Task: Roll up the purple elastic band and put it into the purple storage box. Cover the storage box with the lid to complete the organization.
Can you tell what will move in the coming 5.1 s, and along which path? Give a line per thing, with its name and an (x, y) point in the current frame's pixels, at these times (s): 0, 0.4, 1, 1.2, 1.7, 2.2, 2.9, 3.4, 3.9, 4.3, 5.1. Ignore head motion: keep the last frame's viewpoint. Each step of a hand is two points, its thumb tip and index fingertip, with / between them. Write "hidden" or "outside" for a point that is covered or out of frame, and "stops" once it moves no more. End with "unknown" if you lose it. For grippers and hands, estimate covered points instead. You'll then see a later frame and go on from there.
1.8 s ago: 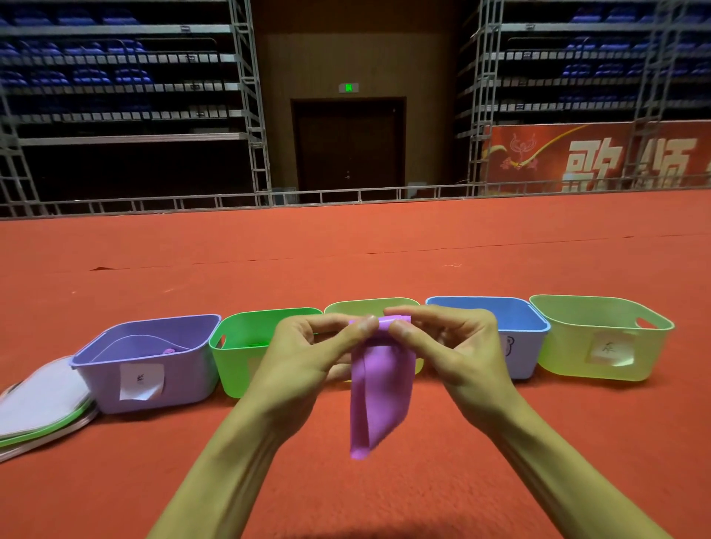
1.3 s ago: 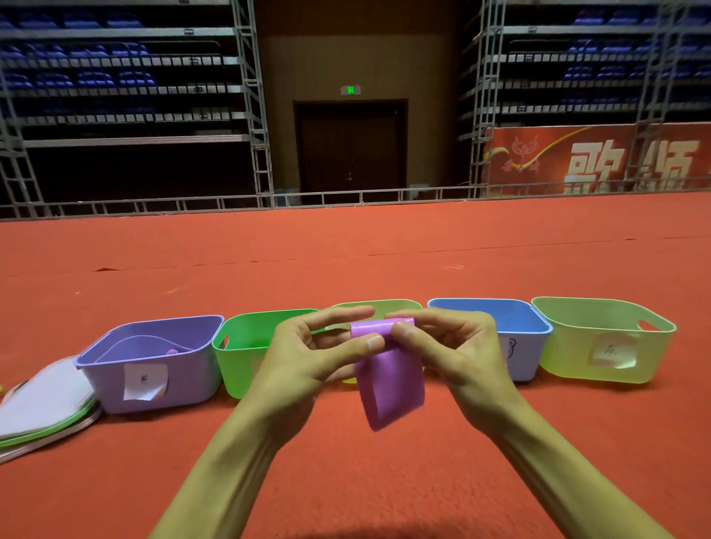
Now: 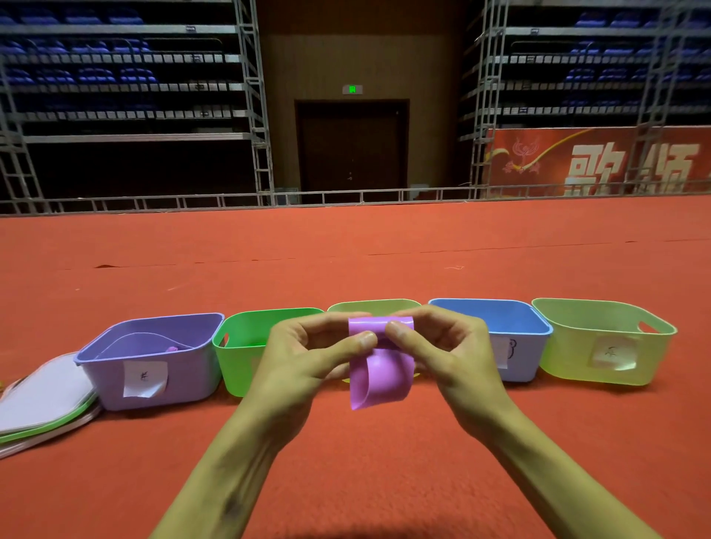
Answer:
purple elastic band: (381, 361) (380, 359) (377, 352) (373, 348) (375, 347) (365, 340) (224, 381) (169, 315) (189, 350) (186, 350) hidden
left hand: (372, 343)/(374, 321) (371, 333)/(379, 330) (354, 310)/(376, 332) (360, 330)/(368, 328) (371, 347)/(365, 321) (349, 339)/(359, 340) (220, 394)/(217, 371) (146, 397)/(144, 406) (173, 422)/(161, 427) (170, 419)/(159, 429) unknown
right hand: (390, 328)/(384, 322) (392, 337)/(387, 318) (393, 335)/(386, 319) (389, 346)/(384, 320) (387, 330)/(380, 339) (372, 357)/(371, 328) (231, 388)/(239, 379) (152, 323)/(179, 315) (191, 350)/(183, 331) (183, 354)/(181, 332) (199, 346)/(205, 360)

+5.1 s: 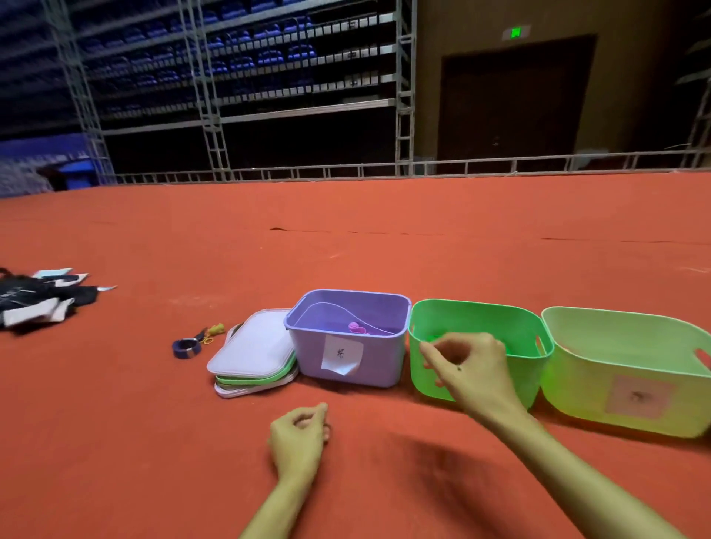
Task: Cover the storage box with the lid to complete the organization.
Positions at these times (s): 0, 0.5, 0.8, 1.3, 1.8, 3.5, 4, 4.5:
lavender plastic lid: (257, 343) (257, 343) (255, 343) (241, 306) (318, 280) (350, 307) (402, 309) (402, 309)
green plastic lid: (256, 380) (256, 380) (256, 380) (256, 380) (256, 380) (256, 380) (311, 339) (382, 287)
right hand: (421, 346)/(427, 365) (345, 438)/(346, 443) (273, 390)/(275, 377) (240, 333)/(267, 322) (356, 270)/(363, 283) (401, 295)/(416, 300) (444, 283)/(449, 310) (496, 258)/(497, 275)

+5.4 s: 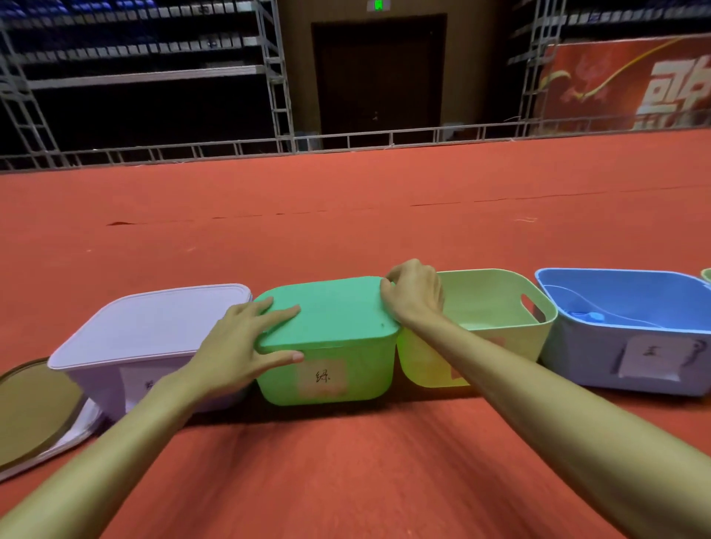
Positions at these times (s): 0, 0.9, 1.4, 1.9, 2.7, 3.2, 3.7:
brown plastic lid: (31, 409) (31, 409) (177, 341) (335, 267) (483, 292) stops
left hand: (302, 353)/(296, 307) (84, 359)/(91, 352) unknown
right hand: (390, 278)/(391, 289) (379, 260)/(390, 269) (391, 275)/(395, 289) (473, 335)/(506, 193) (528, 324)/(531, 297) (539, 287)/(547, 272) (543, 285)/(543, 270)

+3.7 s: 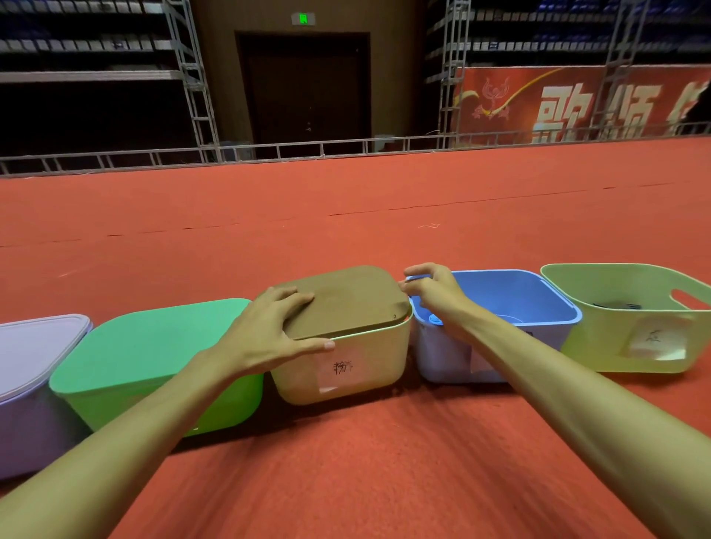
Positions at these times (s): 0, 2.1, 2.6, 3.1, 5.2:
lavender plastic lid: hidden hidden hidden (8, 273) (579, 269)

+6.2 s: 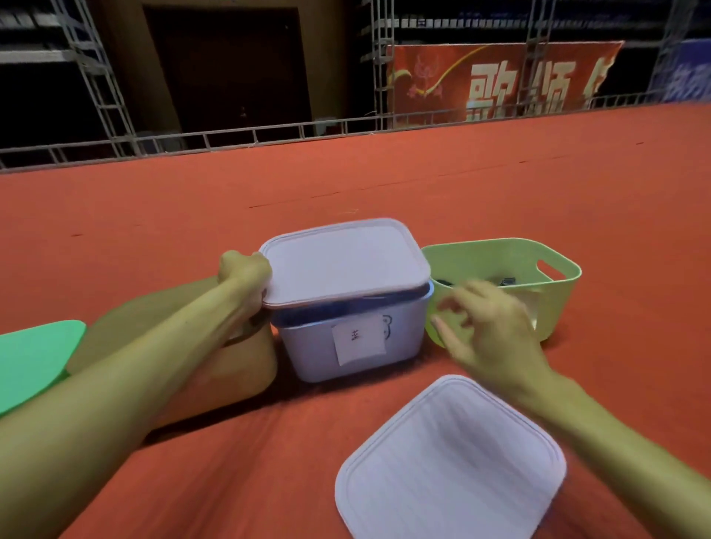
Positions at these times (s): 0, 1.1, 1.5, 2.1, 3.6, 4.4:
lavender plastic lid: (450, 467) (450, 467) (450, 467) (465, 479) (502, 261) (517, 254)
lavender plastic lid: (344, 262) (345, 285) (344, 286) (351, 286) stops
left hand: (257, 263)/(252, 267) (307, 325)/(314, 305) (310, 321)/(316, 308) outside (464, 299)/(443, 286) (455, 246)/(444, 238)
right hand: (439, 322)/(443, 311) (407, 305)/(401, 302) (420, 329)/(405, 299) (546, 435)/(544, 435) (570, 262)/(578, 268) (613, 228)/(607, 260)

